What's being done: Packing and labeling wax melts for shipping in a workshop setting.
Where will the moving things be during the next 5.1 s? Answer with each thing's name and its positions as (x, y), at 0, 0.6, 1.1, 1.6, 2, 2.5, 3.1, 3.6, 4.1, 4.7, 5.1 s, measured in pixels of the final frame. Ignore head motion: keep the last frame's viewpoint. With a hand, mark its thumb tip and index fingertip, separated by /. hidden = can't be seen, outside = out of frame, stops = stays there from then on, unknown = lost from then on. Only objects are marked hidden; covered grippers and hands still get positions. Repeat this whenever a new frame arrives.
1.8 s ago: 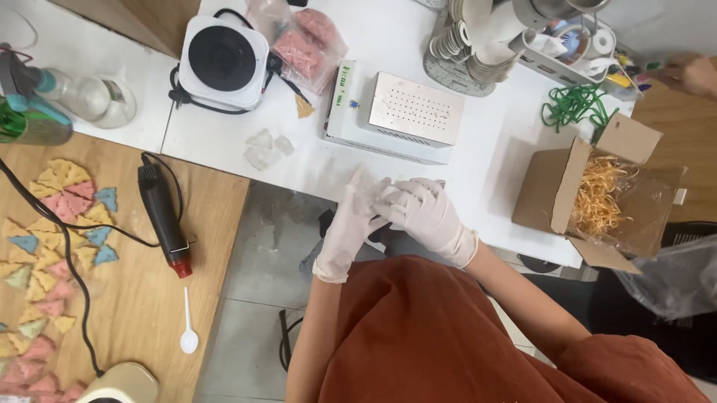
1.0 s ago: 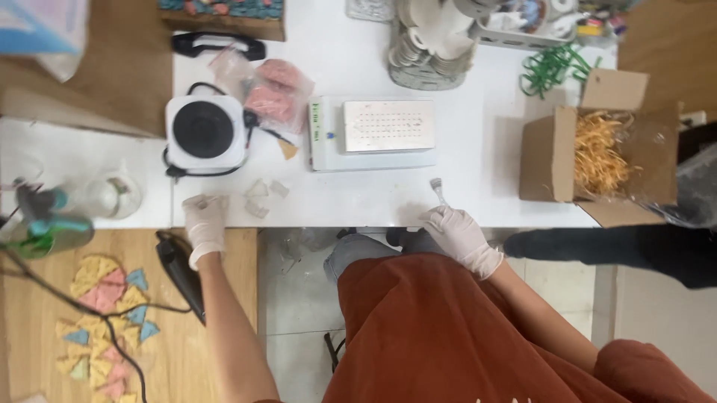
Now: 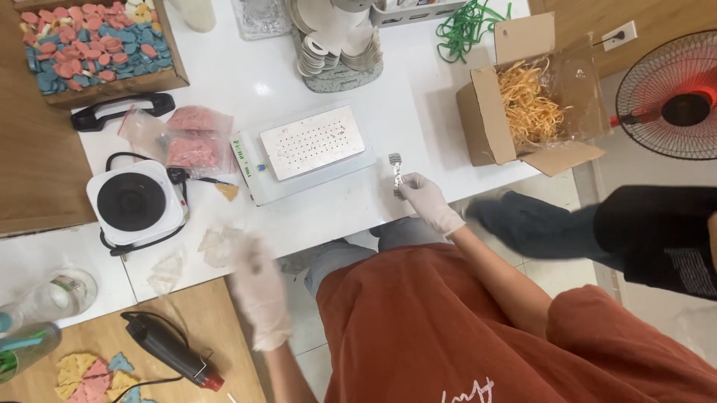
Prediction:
silver metal wristwatch: (398, 176) (365, 168) (265, 177) (270, 201) (299, 253) (294, 253) (313, 197) (375, 161) (437, 156) (427, 164) (427, 164)
left hand: (264, 252)/(256, 237) (373, 182)/(383, 172) (283, 177)/(279, 184) (285, 198)/(283, 202) (315, 245)/(317, 251) (312, 241)/(317, 250) (328, 194)/(328, 204) (400, 166)/(393, 179) (440, 167)/(438, 147) (313, 142)/(276, 153) (321, 151)/(298, 158)
right hand: (400, 187)/(398, 185) (376, 203)/(373, 196) (394, 164)/(398, 129) (330, 163)/(298, 98) (313, 161)/(295, 128) (413, 180)/(396, 132) (441, 188)/(428, 146) (432, 180)/(419, 141) (462, 168)/(483, 103) (483, 170)/(517, 106) (478, 164)/(510, 106)

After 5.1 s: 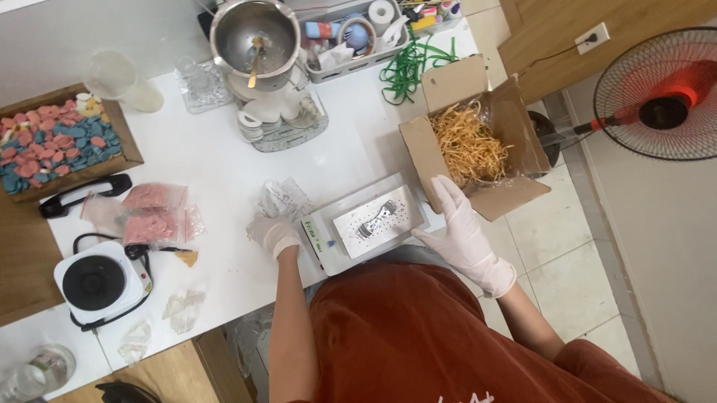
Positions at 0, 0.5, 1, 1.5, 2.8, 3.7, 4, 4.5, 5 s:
stack of printed label packets: (282, 201) (293, 203) (370, 213) (379, 219) (348, 195) (249, 175) (235, 164) (192, 158) (191, 165)
left hand: (285, 214)/(264, 222) (291, 222)/(280, 203) (372, 228)/(369, 207) (368, 229)/(369, 212) (326, 223)/(329, 213) (223, 192)/(227, 180) (209, 180)/(215, 169) (176, 176)/(182, 168) (177, 183)/(183, 180)
right hand: (415, 235)/(436, 179) (386, 209)/(401, 154) (399, 193)/(372, 191) (390, 227)/(385, 199) (370, 191)/(359, 181) (266, 172)/(266, 163) (253, 166)/(252, 151) (195, 116)/(188, 80) (207, 90)/(198, 71)

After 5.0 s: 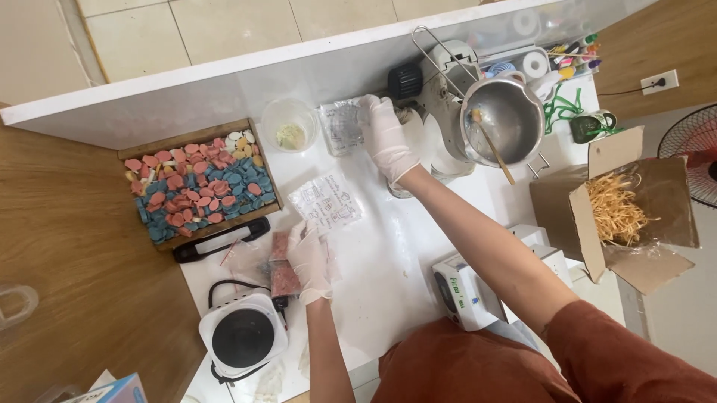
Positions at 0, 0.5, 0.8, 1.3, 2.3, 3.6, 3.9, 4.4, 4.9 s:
stack of printed label packets: (325, 203) (334, 163) (336, 128) stops
clear ribbed glass holder: (352, 121) (397, 189) (415, 227) (388, 168) (341, 112) (338, 117) stops
zip bag of pink wax pieces: (281, 246) (281, 246) (281, 246) (281, 246) (281, 246) hidden (323, 237) (351, 174) (355, 162)
left hand: (312, 223)/(313, 218) (319, 183)/(315, 180) (324, 149)/(320, 145) (324, 135)/(320, 132) (310, 151)/(316, 139) (294, 255)/(291, 228) (312, 247)/(300, 234) (347, 181)/(339, 178) (368, 186)/(365, 160)
right hand: (361, 125)/(357, 104) (418, 205)/(422, 178) (434, 246)/(436, 220) (408, 179)/(408, 153) (348, 126)/(357, 88) (507, 305)/(498, 280) (544, 296)/(538, 271) (531, 293)/(525, 269) (517, 290)/(508, 268)

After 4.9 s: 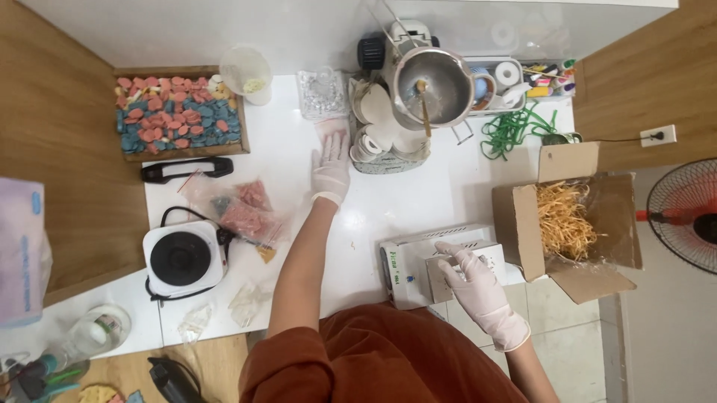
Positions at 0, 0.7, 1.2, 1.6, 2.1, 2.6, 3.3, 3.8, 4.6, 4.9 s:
zip bag of pink wax pieces: (247, 219) (256, 228) (319, 147) (324, 148) stops
zip bag of pink wax pieces: (253, 194) (253, 194) (253, 194) (253, 194) (253, 194) (259, 193) (268, 145) (291, 138) (293, 144) (293, 144)
zip bag of blue wax pieces: (217, 201) (217, 201) (217, 201) (217, 201) (217, 201) (217, 201) (217, 201) (217, 201) (197, 193) (229, 194)
left hand: (343, 162)/(344, 136) (235, 218)/(236, 217) (327, 160)/(293, 149) (323, 175)/(300, 143) (317, 174)/(309, 139) (257, 202)/(256, 174) (267, 149)/(264, 138) (301, 147)/(277, 130) (221, 187)/(185, 195) (247, 195)/(216, 193)
right hand: (442, 267)/(440, 247) (447, 268)/(441, 251) (449, 275)/(443, 260) (447, 270)/(443, 258) (434, 270)/(430, 258) (428, 271)/(421, 258) (440, 275)/(435, 261) (435, 271)/(431, 259) (431, 269)/(426, 258) (424, 268)/(419, 257)

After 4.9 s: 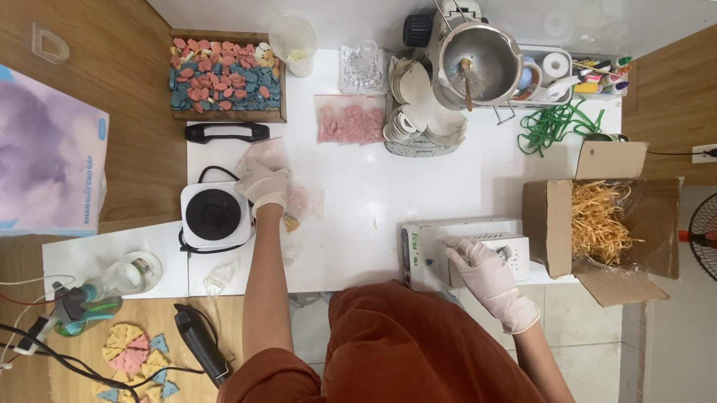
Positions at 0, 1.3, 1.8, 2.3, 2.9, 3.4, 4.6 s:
zip bag of blue wax pieces: (264, 160) (451, 223) (435, 230) (434, 243) (467, 243) (457, 236) (445, 238)
nearly empty clear zip bag: (305, 203) (322, 213) (400, 220) (426, 225) (467, 231) (464, 221) (444, 221)
zip bag with pale wax bits: (235, 157) (235, 157) (235, 157) (235, 157) (258, 172) (390, 223) (440, 226)
small zip bag of pink wax pieces: hidden hidden (324, 226) (324, 226) (324, 226) (324, 226) (291, 193)
left hand: (280, 165)/(252, 159) (308, 205)/(311, 198) (391, 228)/(395, 222) (415, 235)/(421, 231) (283, 181)/(285, 167) (370, 196)/(374, 198) (315, 190)/(314, 179)
right hand: (450, 251)/(445, 242) (453, 234)/(445, 221) (440, 227)/(430, 226) (433, 231)/(433, 219) (469, 235)/(467, 233) (454, 224)/(448, 226) (449, 220)/(445, 222)

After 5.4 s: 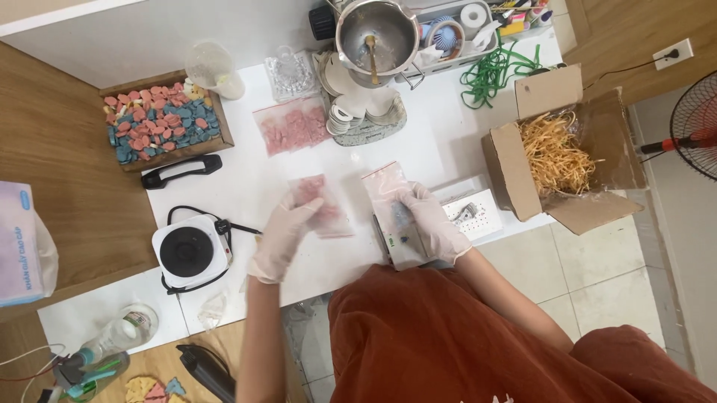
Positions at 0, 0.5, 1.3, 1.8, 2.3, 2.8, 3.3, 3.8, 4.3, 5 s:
silver metal wristwatch: (464, 214) (464, 214) (464, 214) (464, 214) (464, 214) (464, 214) (464, 214) (445, 205) (449, 208) (448, 218)
zip bag of blue wax pieces: (393, 205) (382, 213) (314, 197) (257, 134) (241, 140) hidden hidden hidden hidden hidden
nearly empty clear zip bag: (388, 190) (379, 204) (310, 188) (257, 129) (240, 135) hidden hidden hidden hidden hidden
zip bag with pale wax bits: (389, 197) (379, 208) (296, 188) (238, 126) (212, 134) hidden hidden hidden hidden hidden
small zip bag of pink wax pieces: (319, 204) (365, 188) (302, 172) (254, 119) (234, 128) stops
yellow triangular wax melt: (260, 239) (260, 239) (260, 239) (260, 239) (260, 239) (260, 239) (260, 239) (260, 239) (314, 227) (404, 209)
left hand: (319, 200)/(325, 185) (356, 189)/(343, 186) (293, 175)/(286, 166) (256, 219)/(252, 216) (259, 243)/(253, 240) (256, 243)/(254, 238) (337, 241)/(338, 234) (290, 238)/(278, 241) (263, 229)/(251, 236) (400, 229)/(398, 210)
right hand: (399, 190)/(394, 191) (388, 192)/(376, 190) (315, 184)/(311, 179) (261, 125)/(270, 119) (247, 132)/(247, 119) (270, 146)/(269, 133) (383, 174)/(376, 167) (474, 217)/(459, 214) (471, 218)/(459, 210) (468, 228)/(458, 218)

